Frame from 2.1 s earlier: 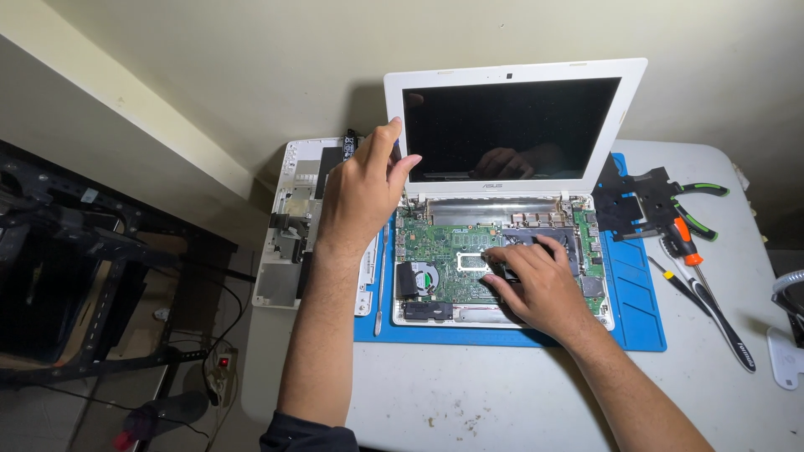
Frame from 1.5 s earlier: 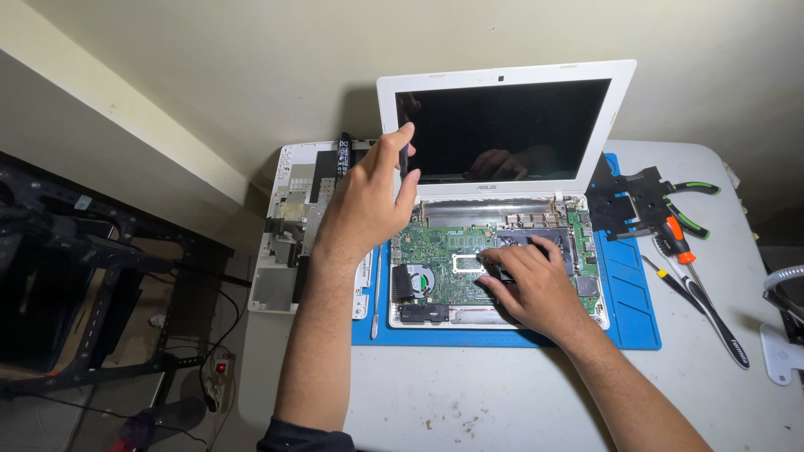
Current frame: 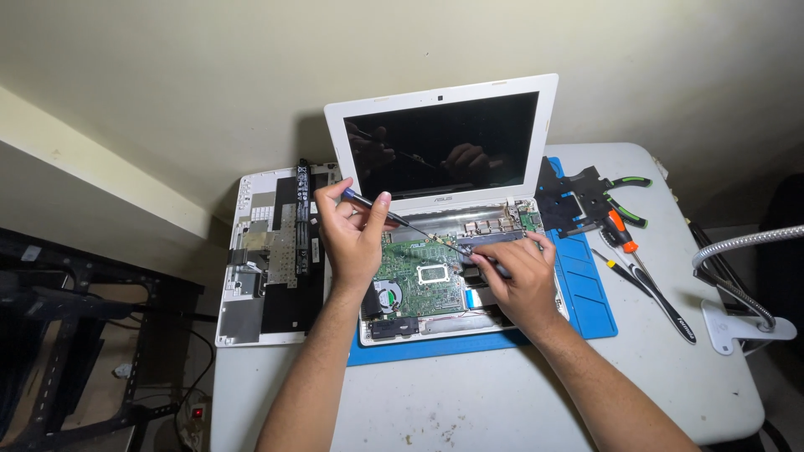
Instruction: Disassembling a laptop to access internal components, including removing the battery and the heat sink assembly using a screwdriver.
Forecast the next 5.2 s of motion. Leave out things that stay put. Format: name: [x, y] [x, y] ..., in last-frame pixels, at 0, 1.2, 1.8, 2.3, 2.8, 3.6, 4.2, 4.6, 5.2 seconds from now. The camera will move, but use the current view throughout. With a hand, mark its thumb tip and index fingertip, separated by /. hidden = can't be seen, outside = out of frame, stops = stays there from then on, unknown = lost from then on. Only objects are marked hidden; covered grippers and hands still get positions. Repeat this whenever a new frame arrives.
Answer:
black precision screwdriver with blue cap: [396, 218] [356, 218] [371, 226] [431, 217] [434, 215] [449, 196] [459, 195] stops
left hand: [386, 198]/[352, 182] [350, 213]/[344, 185] [358, 220]/[345, 195] [425, 213]/[426, 195] [429, 211]/[430, 190] [464, 199]/[455, 162] [474, 201]/[472, 163] [470, 196]/[467, 160] [473, 202]/[473, 164]
right hand: [474, 256]/[475, 252] [449, 275]/[452, 244] [474, 262]/[462, 242] [474, 264]/[461, 241] [474, 266]/[456, 241] [472, 266]/[457, 242] [474, 266]/[464, 247] [479, 263]/[470, 255] [478, 271]/[466, 256]

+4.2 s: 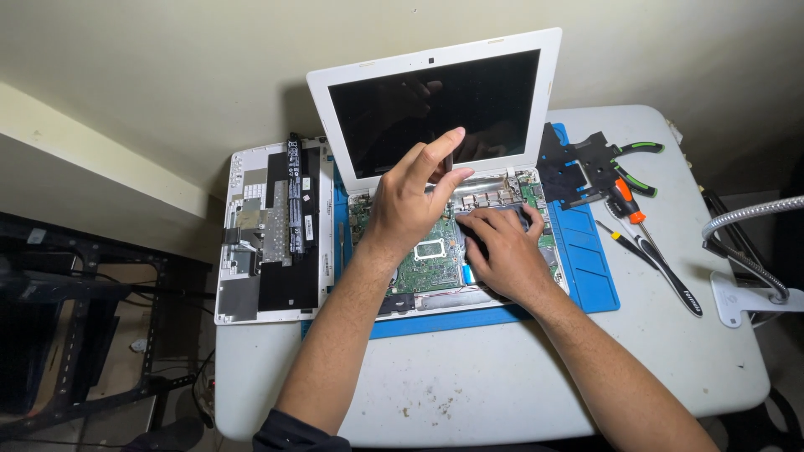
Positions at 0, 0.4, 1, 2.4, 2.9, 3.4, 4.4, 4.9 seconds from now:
black precision screwdriver with blue cap: [448, 167] [446, 164] [450, 168] [447, 172] [454, 174] [457, 176] [351, 212] [348, 216]
left hand: [465, 174]/[461, 132] [460, 168]/[455, 129] [463, 175]/[462, 134] [467, 176]/[463, 132] [468, 183]/[470, 135] [470, 187]/[469, 137] [337, 204]/[298, 190] [337, 207]/[298, 194]
right hand: [469, 241]/[460, 222] [475, 239]/[465, 230] [474, 246]/[461, 231] [476, 238]/[465, 220] [476, 238]/[465, 220] [475, 238]/[465, 219] [457, 232]/[456, 219] [446, 220]/[447, 216]

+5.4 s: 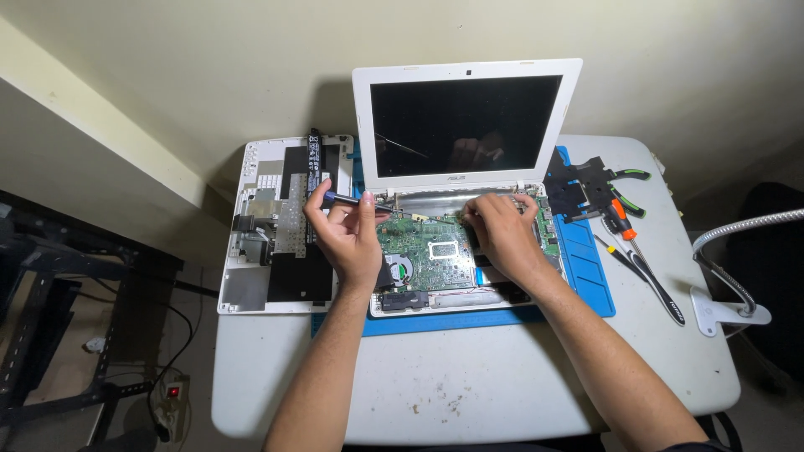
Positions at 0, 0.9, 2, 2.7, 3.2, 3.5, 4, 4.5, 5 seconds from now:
black precision screwdriver with blue cap: [381, 208] [400, 214] [450, 227] [453, 233] [453, 233] [456, 235] [486, 242] [503, 245] [508, 245]
left hand: [368, 197]/[331, 183] [393, 202]/[359, 185] [445, 228]/[444, 199] [450, 235]/[451, 207] [450, 236]/[451, 209] [452, 237]/[454, 210] [478, 247]/[495, 227] [497, 250]/[509, 226] [507, 249]/[523, 227]
right hand: [470, 220]/[469, 216] [435, 232]/[438, 222] [481, 248]/[478, 241] [480, 250]/[480, 239] [481, 249]/[481, 238] [481, 250]/[481, 239] [535, 217]/[532, 208] [549, 214]/[546, 204] [543, 218]/[543, 206]

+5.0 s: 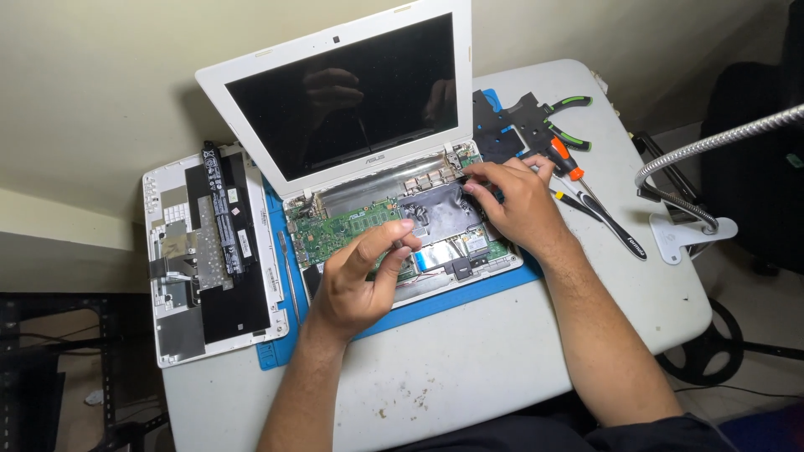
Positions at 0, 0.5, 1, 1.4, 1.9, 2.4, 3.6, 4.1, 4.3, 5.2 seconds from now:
black precision screwdriver with blue cap: [407, 246] [398, 240] [396, 241] [403, 251] [400, 250] [398, 250] [383, 245] [382, 244] [347, 246] [332, 230]
left hand: [412, 248]/[416, 224] [401, 241]/[400, 210] [402, 245]/[401, 212] [414, 256]/[418, 230] [414, 252]/[418, 223] [416, 254]/[417, 223] [408, 247]/[393, 217] [400, 245]/[378, 217] [355, 231]/[293, 210] [336, 217]/[274, 206]
right hand: [468, 186]/[466, 172] [454, 199]/[453, 185] [435, 221]/[433, 209] [431, 223]/[428, 212] [430, 223]/[426, 210] [430, 221]/[425, 205] [429, 223]/[423, 206] [429, 222]/[424, 206] [427, 221]/[424, 208] [400, 241]/[397, 242]

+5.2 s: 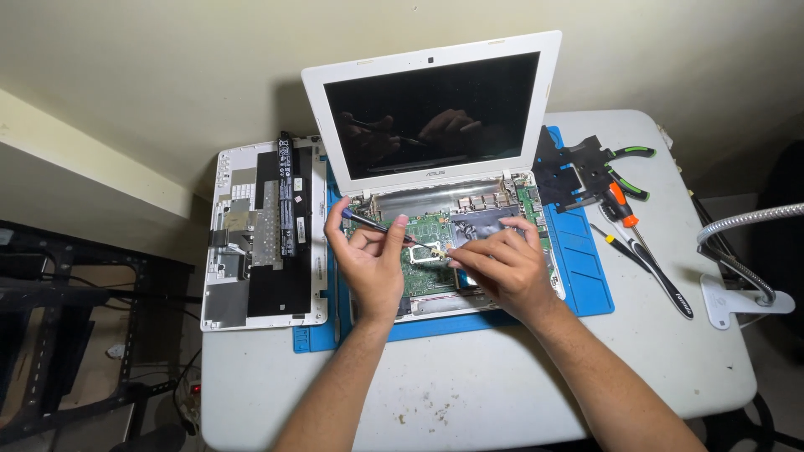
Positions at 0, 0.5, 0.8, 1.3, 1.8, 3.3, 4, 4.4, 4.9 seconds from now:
black precision screwdriver with blue cap: [391, 232] [377, 226] [356, 243] [371, 281] [372, 281] [394, 283] [394, 282] [392, 281] [386, 283]
left hand: [397, 221]/[342, 200] [384, 218]/[326, 191] [362, 243]/[333, 205] [373, 285]/[360, 259] [375, 283]/[362, 258] [406, 285]/[394, 262] [411, 287]/[400, 259] stops
right hand: [455, 254]/[452, 254] [453, 259]/[455, 237] [442, 281]/[442, 240] [444, 278]/[444, 239] [446, 278]/[445, 236] [448, 276]/[446, 238] [445, 286]/[445, 237] [446, 280]/[446, 236] [447, 279]/[447, 236]

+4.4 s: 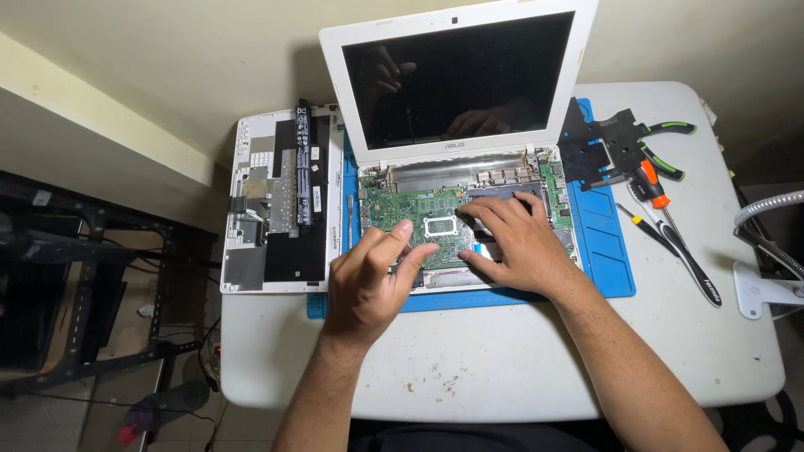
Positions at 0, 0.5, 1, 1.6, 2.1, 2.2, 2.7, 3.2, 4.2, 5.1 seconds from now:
black precision screwdriver with blue cap: [404, 251] [398, 253] [400, 251] [411, 256] [411, 253] [412, 250] [345, 214] [368, 216] [357, 219] [291, 220]
left hand: [425, 256]/[413, 229] [423, 257]/[408, 225] [417, 260]/[411, 225] [423, 261]/[433, 228] [424, 261]/[426, 227] [422, 259]/[424, 230] [350, 209]/[289, 185] [362, 207]/[316, 194] [353, 214]/[302, 202] [278, 221]/[226, 218]
right hand: [460, 256]/[462, 211] [461, 254]/[463, 211] [461, 254]/[463, 212] [461, 254]/[462, 212] [462, 252]/[462, 211] [462, 252]/[462, 211] [463, 245]/[465, 216] [465, 237]/[465, 233] [459, 239]/[466, 219] [462, 240]/[472, 208]

